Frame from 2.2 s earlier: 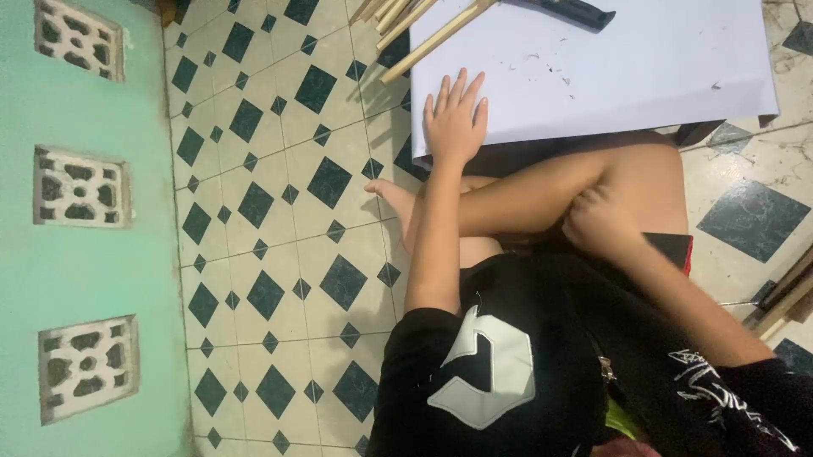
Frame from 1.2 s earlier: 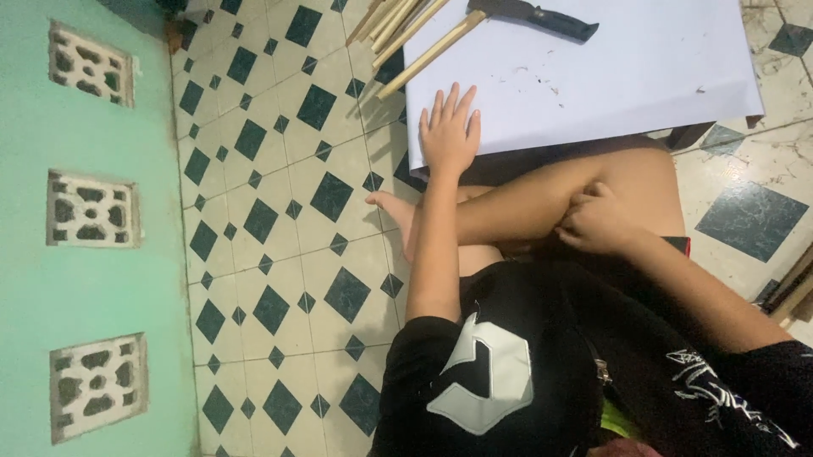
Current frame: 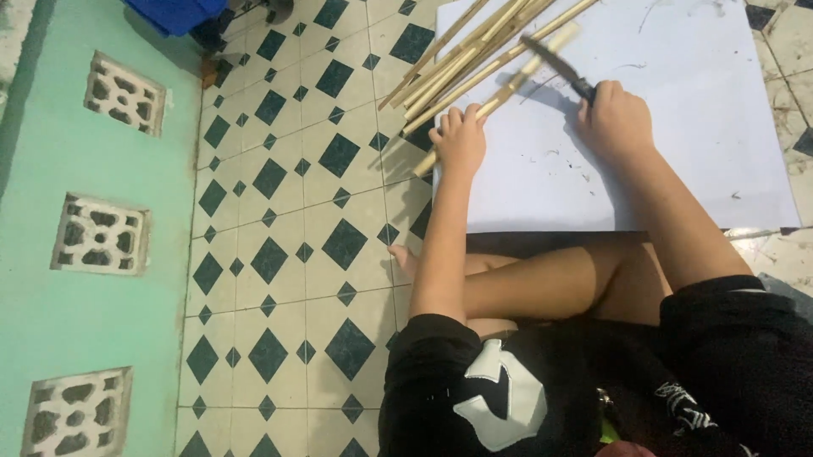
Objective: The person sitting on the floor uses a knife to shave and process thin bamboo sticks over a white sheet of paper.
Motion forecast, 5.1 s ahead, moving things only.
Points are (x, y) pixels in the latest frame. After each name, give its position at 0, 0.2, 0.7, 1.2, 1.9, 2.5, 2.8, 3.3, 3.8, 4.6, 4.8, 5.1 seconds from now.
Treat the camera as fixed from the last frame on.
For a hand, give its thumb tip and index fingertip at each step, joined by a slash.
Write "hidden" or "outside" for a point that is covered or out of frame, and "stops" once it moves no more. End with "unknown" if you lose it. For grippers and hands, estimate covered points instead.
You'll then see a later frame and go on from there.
black-handled knife: (568, 74) (562, 79) (549, 82) (545, 89) (545, 86) (542, 87) (549, 76) (552, 69) (556, 61) (541, 83) stops
flat split bamboo stick: (499, 98) (502, 95) (513, 89) (515, 85) (513, 86) (507, 92) (509, 97) (509, 98) (512, 95) (504, 97) (501, 101) (502, 104)
left hand: (483, 119)/(476, 108) (486, 116)/(471, 120) (491, 113)/(487, 108) (491, 111)/(486, 106) (493, 111)/(488, 103) (492, 110)/(487, 109) (492, 113)/(488, 117) (500, 116)/(483, 119) (495, 116)/(485, 115) (498, 107)/(485, 121) stops
right hand: (585, 102)/(603, 98) (574, 104)/(588, 83) (566, 104)/(574, 89) (561, 104)/(570, 90) (558, 102)/(564, 88) (558, 100)/(562, 88) (563, 94)/(571, 83) (563, 89)/(574, 77) (566, 81)/(575, 64) (556, 95)/(568, 92) (558, 94)/(571, 92) (557, 99)/(577, 100)

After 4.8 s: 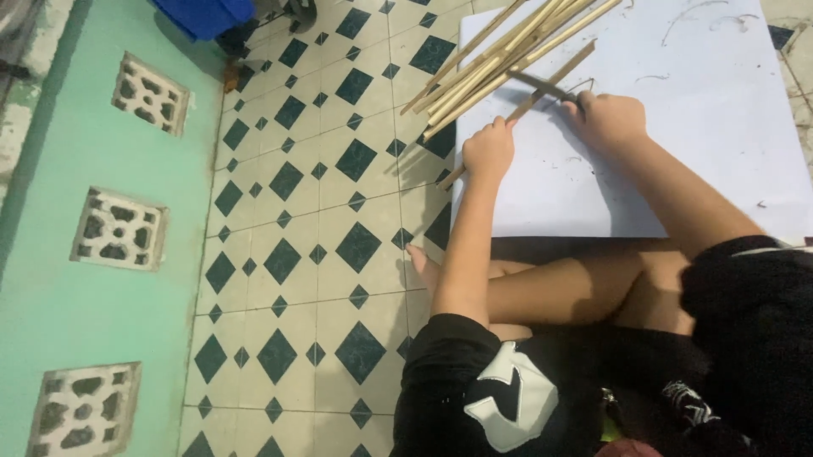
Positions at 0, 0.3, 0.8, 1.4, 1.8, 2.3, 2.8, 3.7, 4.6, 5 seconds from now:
black-handled knife: (559, 93) (558, 97) (550, 90) (547, 84) (548, 79) (566, 96) (568, 87) (590, 96) (607, 92) (605, 86)
right hand: (572, 106)/(584, 105) (571, 111)/(590, 113) (553, 97)/(587, 102) (546, 93)/(580, 95) (574, 89)/(583, 92) (591, 123)/(596, 118) (586, 107)/(600, 111) (592, 111)/(623, 124) (614, 107)/(648, 120) (609, 101)/(641, 116)

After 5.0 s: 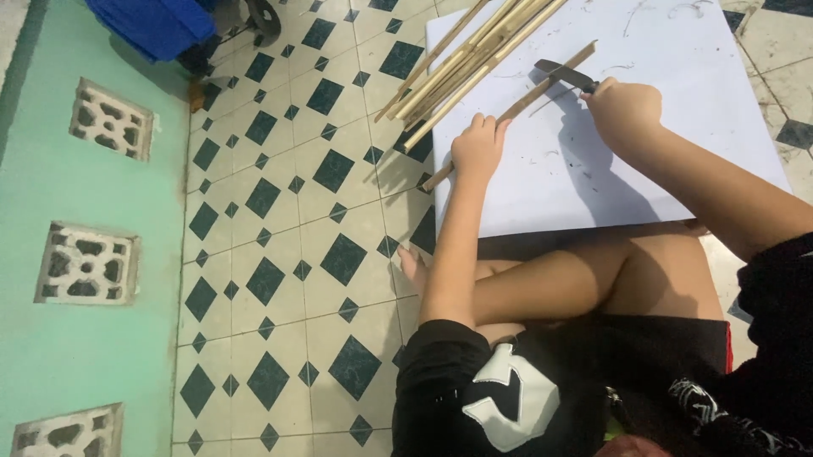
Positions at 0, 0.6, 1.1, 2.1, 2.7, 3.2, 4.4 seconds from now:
black-handled knife: (579, 80) (572, 78) (576, 71) (590, 62) (638, 39) (576, 91) (564, 101)
right hand: (584, 94)/(617, 107) (600, 96)/(605, 101) (601, 92)/(608, 91) (615, 83)/(623, 88) (643, 56)/(668, 71) (584, 107)/(610, 112) (573, 115)/(597, 116)

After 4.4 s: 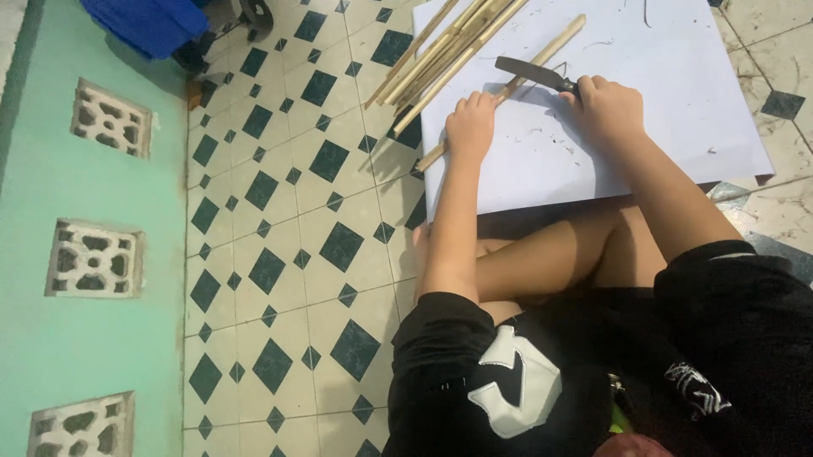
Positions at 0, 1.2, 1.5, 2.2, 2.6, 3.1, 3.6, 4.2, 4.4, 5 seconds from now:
black-handled knife: (554, 80) (517, 77) (526, 82) (526, 77) (544, 85) (535, 69) (543, 57) (560, 65) (548, 46) (565, 51)
right hand: (563, 94)/(587, 94) (525, 87)/(549, 91) (532, 96)/(559, 102) (550, 89)/(558, 90) (548, 103)/(579, 105) (563, 84)/(568, 88) (557, 72)/(577, 77) (582, 84)/(604, 79) (568, 62)/(586, 64) (594, 72)/(600, 62)

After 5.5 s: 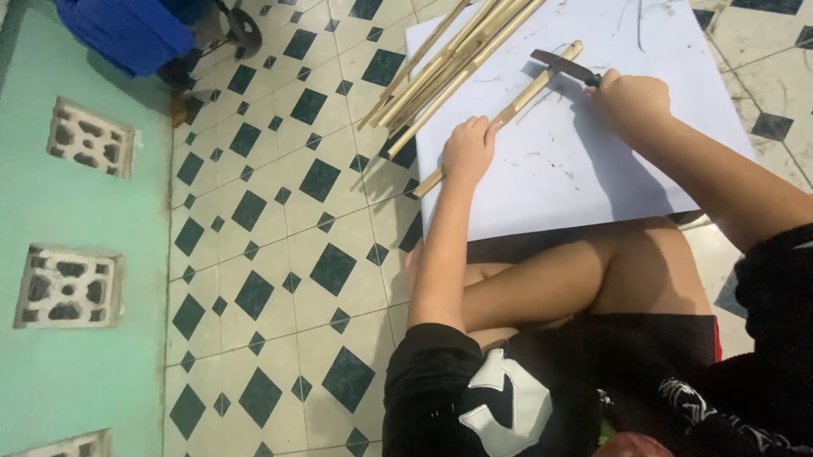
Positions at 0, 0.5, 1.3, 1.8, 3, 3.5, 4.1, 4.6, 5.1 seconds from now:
black-handled knife: (581, 72) (569, 54) (616, 38) (553, 95) (590, 66) (580, 76) (566, 84) (564, 85) (598, 61)
right hand: (590, 87)/(620, 97) (590, 70)/(612, 68) (622, 54)/(647, 64) (564, 112)/(585, 113) (600, 82)/(623, 88) (586, 90)/(612, 97) (573, 99)/(601, 102) (585, 100)/(602, 97) (612, 76)/(638, 76)

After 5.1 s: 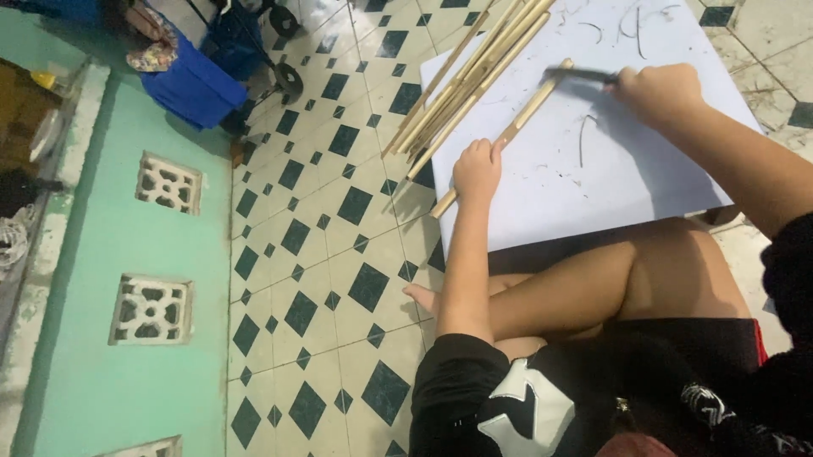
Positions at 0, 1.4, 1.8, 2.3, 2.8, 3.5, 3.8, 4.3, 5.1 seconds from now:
black-handled knife: (598, 76) (562, 88) (539, 111) (542, 104) (541, 98) (517, 127) (520, 118) (520, 117) (517, 126)
flat split bamboo stick: (504, 138) (490, 139) (490, 137) (487, 138) (489, 132) (485, 126) (482, 132) stops
left hand: (498, 143)/(488, 156) (490, 138)/(479, 152) (489, 140)/(478, 152) (486, 141)/(477, 151) (488, 139)/(473, 152) (480, 144)/(473, 151) (482, 138)/(473, 150) (480, 138)/(471, 148) (480, 144)/(475, 150)
right hand: (614, 88)/(641, 86) (577, 102)/(582, 101) (559, 121)/(564, 113) (557, 117)/(567, 114) (552, 110)/(563, 105) (536, 131)/(543, 121) (538, 123)/(551, 117) (532, 122)/(554, 115) (535, 134)/(548, 124)

